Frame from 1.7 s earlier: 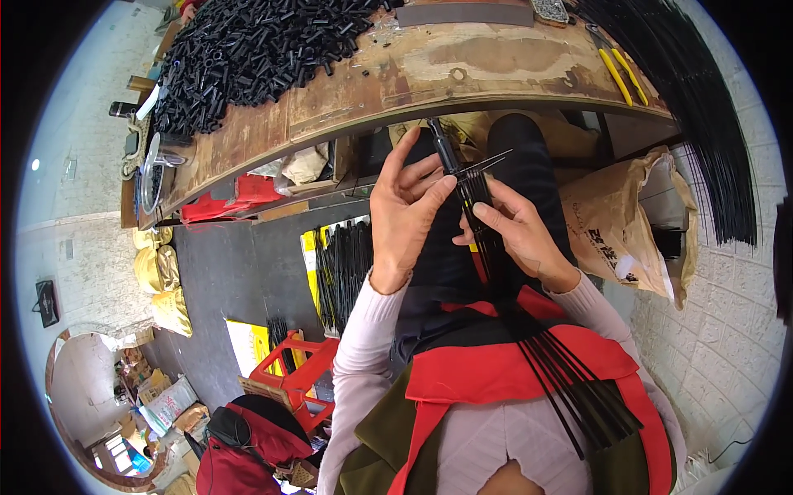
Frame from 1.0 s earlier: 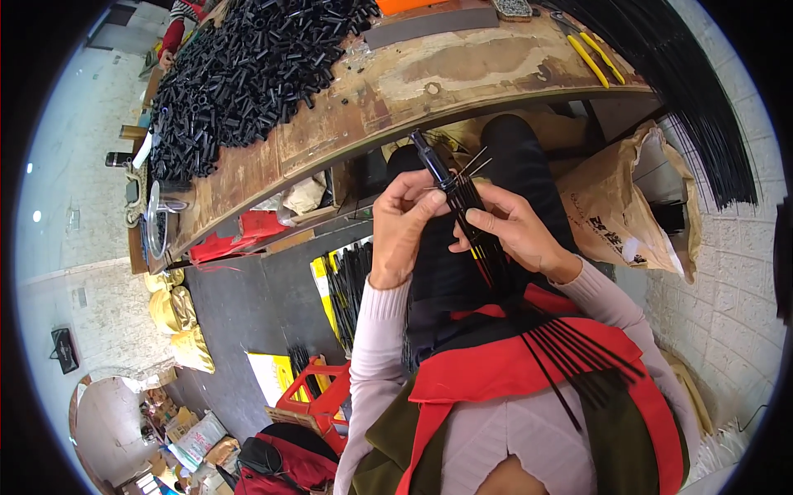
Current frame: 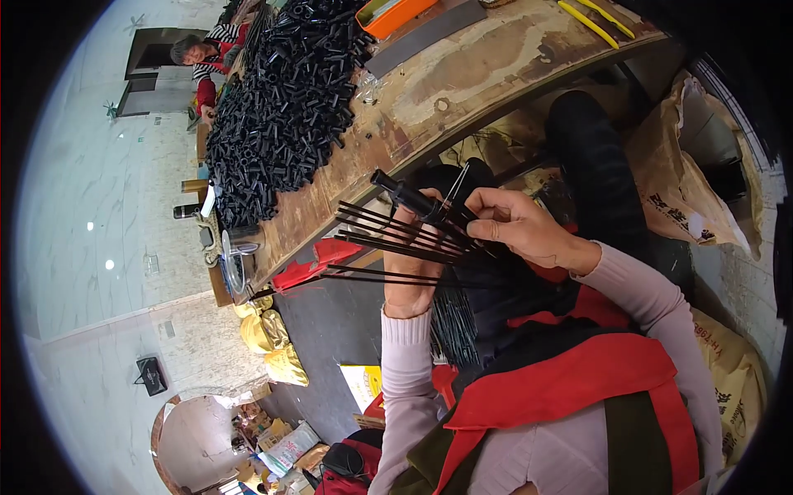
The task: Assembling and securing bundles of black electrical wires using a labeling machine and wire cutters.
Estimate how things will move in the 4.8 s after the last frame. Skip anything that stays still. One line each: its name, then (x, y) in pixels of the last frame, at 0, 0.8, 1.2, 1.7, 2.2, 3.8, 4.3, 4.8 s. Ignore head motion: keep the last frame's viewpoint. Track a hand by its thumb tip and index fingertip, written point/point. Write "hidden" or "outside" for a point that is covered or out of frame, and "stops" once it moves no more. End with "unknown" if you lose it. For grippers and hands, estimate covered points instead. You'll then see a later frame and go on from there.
bundle of thin black rods wired to a plastic hub: (440, 238) (445, 241) (448, 234) (443, 212) (434, 209) (436, 219) (429, 223) (477, 191)
left hand: (430, 217)/(426, 192) (428, 224)/(423, 196) (434, 222)/(429, 188) (436, 194)/(427, 165) (461, 201)/(443, 190) (464, 204)/(461, 193) (467, 209)/(482, 203) (511, 195)/(506, 176)
right hand: (469, 231)/(463, 225) (465, 228)/(460, 223) (473, 233)/(471, 223) (474, 217)/(473, 207) (471, 215)/(473, 201) (474, 215)/(451, 208) (516, 213)/(506, 201) (582, 18)/(581, 6)

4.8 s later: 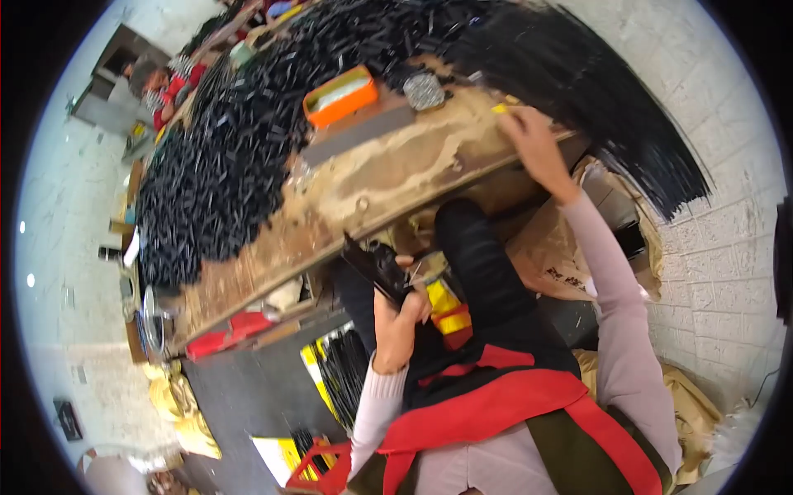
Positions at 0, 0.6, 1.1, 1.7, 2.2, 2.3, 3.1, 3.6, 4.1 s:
bundle of thin black rods wired to a plastic hub: (390, 282) (407, 309) (421, 319) (406, 301) (390, 318) (388, 315) (384, 303) (386, 305) (391, 305)
yellow-handled wire cutters: (504, 111) (465, 344) (484, 366) (451, 339) (440, 380) (438, 377) (423, 340) (430, 328) (420, 336)
left hand: (419, 286)/(416, 270) (434, 315)/(438, 278) (448, 324)/(450, 289) (428, 306)/(433, 274) (407, 325)/(428, 324) (405, 323)/(421, 323) (398, 293)/(405, 294) (406, 298)/(407, 298) (412, 298)/(411, 298)
right hand: (504, 124)/(506, 112) (490, 297)/(453, 272) (494, 341)/(485, 320) (494, 310)/(491, 274) (464, 308)/(494, 358) (463, 315)/(488, 349) (472, 303)/(446, 277) (484, 277)/(441, 253) (491, 277)/(439, 254)

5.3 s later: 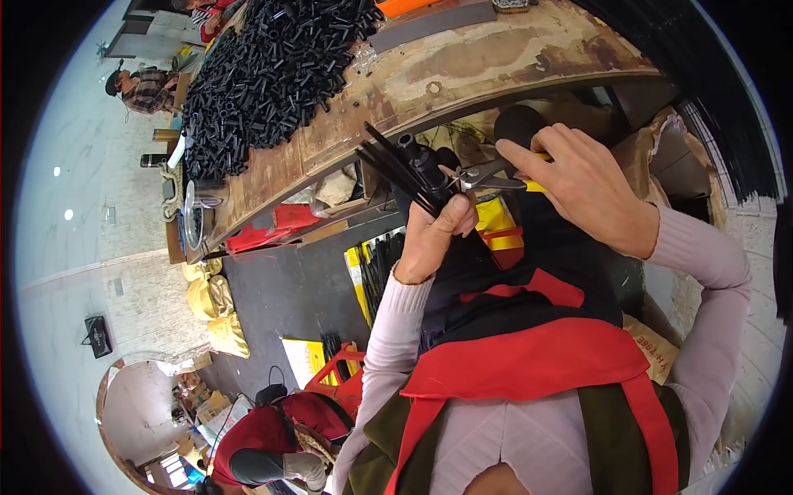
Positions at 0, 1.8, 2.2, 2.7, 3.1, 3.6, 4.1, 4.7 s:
bundle of thin black rods wired to a plastic hub: (434, 196) (444, 187) (445, 188) (443, 198) (452, 215) (451, 217) (446, 215) (427, 169)
yellow-handled wire cutters: (514, 173) (521, 173) (528, 193) (523, 209) (538, 236) (542, 231) (528, 220) (528, 133)
left hand: (462, 195)/(461, 193) (467, 187)/(472, 190) (468, 184)/(478, 186) (472, 195)/(476, 161) (479, 226)/(498, 194) (490, 232)/(502, 200) (488, 223)/(482, 206) (464, 172)/(465, 148)
right hand: (543, 173)/(510, 143) (537, 205)/(525, 158) (544, 239)/(535, 198) (539, 239)/(523, 206) (553, 271)/(535, 236) (566, 272)/(542, 241) (532, 239)/(532, 234) (542, 135)/(538, 121)

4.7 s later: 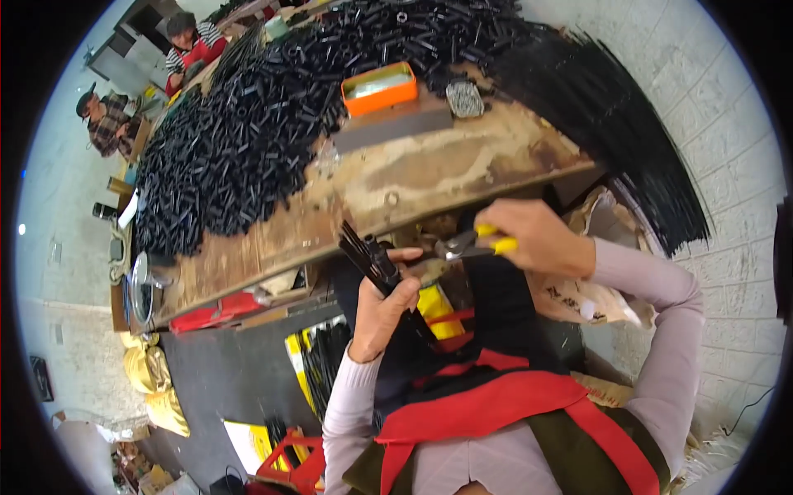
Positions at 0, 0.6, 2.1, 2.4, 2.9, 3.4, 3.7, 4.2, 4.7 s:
bundle of thin black rods wired to a plastic hub: (389, 280) (409, 256) (405, 323) (406, 322) (403, 324) (415, 326) (408, 325) (407, 290) (272, 291)
yellow-handled wire cutters: (478, 243) (460, 86) (462, 322) (458, 315) (450, 309) (473, 354) (472, 348) (469, 297) (504, 155)
left hand: (424, 284)/(422, 258) (440, 252)/(441, 242) (389, 326)/(432, 276) (387, 323)/(430, 273) (380, 313)/(427, 265) (395, 314)/(441, 305) (388, 325)/(434, 310) (390, 277)/(434, 272) (218, 288)/(241, 261)
right hand: (490, 243)/(488, 231) (468, 96)/(470, 90) (433, 311)/(423, 305) (431, 308)/(420, 301) (453, 304)/(459, 304) (484, 337)/(465, 323) (480, 339)/(499, 345) (476, 306)/(482, 290) (472, 296)/(473, 284)

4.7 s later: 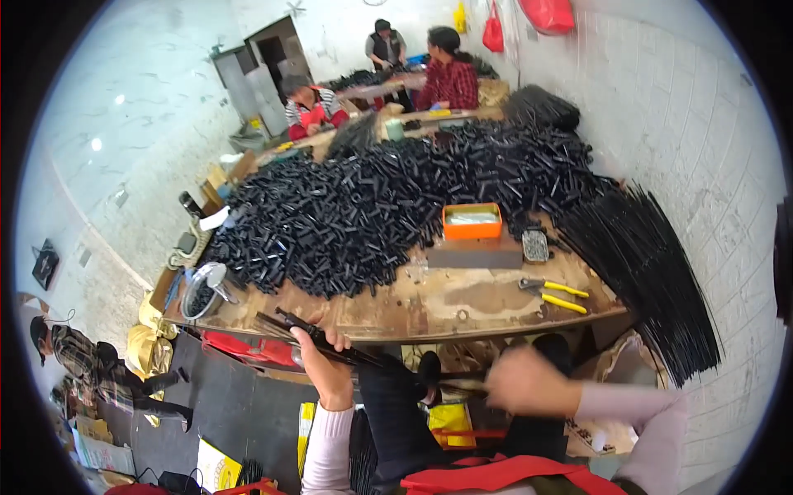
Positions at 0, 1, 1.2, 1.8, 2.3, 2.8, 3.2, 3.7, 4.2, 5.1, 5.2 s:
bundle of thin black rods wired to a plastic hub: (341, 351) (476, 421) (486, 412) (497, 404) (475, 424) (483, 422) (487, 429) (483, 405) (489, 383) (500, 416) (499, 418)
left hand: (296, 329)/(323, 318) (469, 411)/(480, 418) (486, 391)/(494, 379) (500, 396)/(497, 387) (484, 392)/(479, 392) (480, 398)/(477, 399) (494, 408)/(488, 409) (487, 395)/(485, 388) (501, 364)/(498, 360) (525, 397)/(535, 375) (525, 399)/(535, 376)
right hand: (502, 403)/(505, 394) (489, 425)/(488, 408) (495, 407)/(492, 389) (503, 403)/(508, 392) (488, 398)/(497, 389) (494, 414)/(499, 401) (509, 426)/(513, 415) (500, 394)/(502, 383) (554, 255)/(555, 246) (534, 366)/(536, 360) (533, 370)/(534, 363)

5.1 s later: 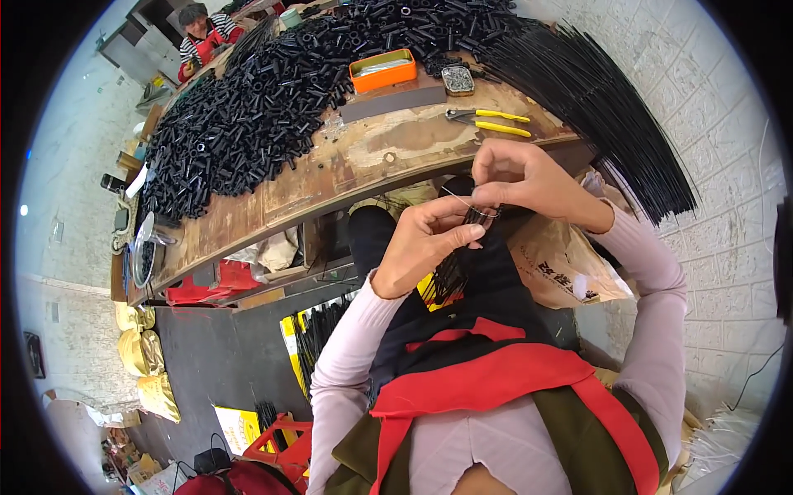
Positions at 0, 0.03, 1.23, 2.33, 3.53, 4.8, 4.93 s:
bundle of thin black rods wired to a plastic hub: (456, 257) (456, 260) (454, 265) (507, 246) (402, 240) (420, 220) (422, 232)
small round black plastic cap: (487, 203) (487, 206) (480, 207) (528, 213) (370, 184) (403, 166) (404, 173)
left hand: (480, 230)/(486, 203) (480, 232)/(486, 205) (474, 231)/(479, 215) (510, 226)/(511, 222) (383, 196)/(379, 171) (420, 168)/(417, 177) (422, 177)/(418, 183)
right hand: (480, 190)/(480, 184) (479, 194)/(480, 188) (491, 201)/(489, 200) (536, 228)/(537, 209) (401, 243)/(404, 241) (493, 141)/(498, 116) (489, 138)/(495, 113)

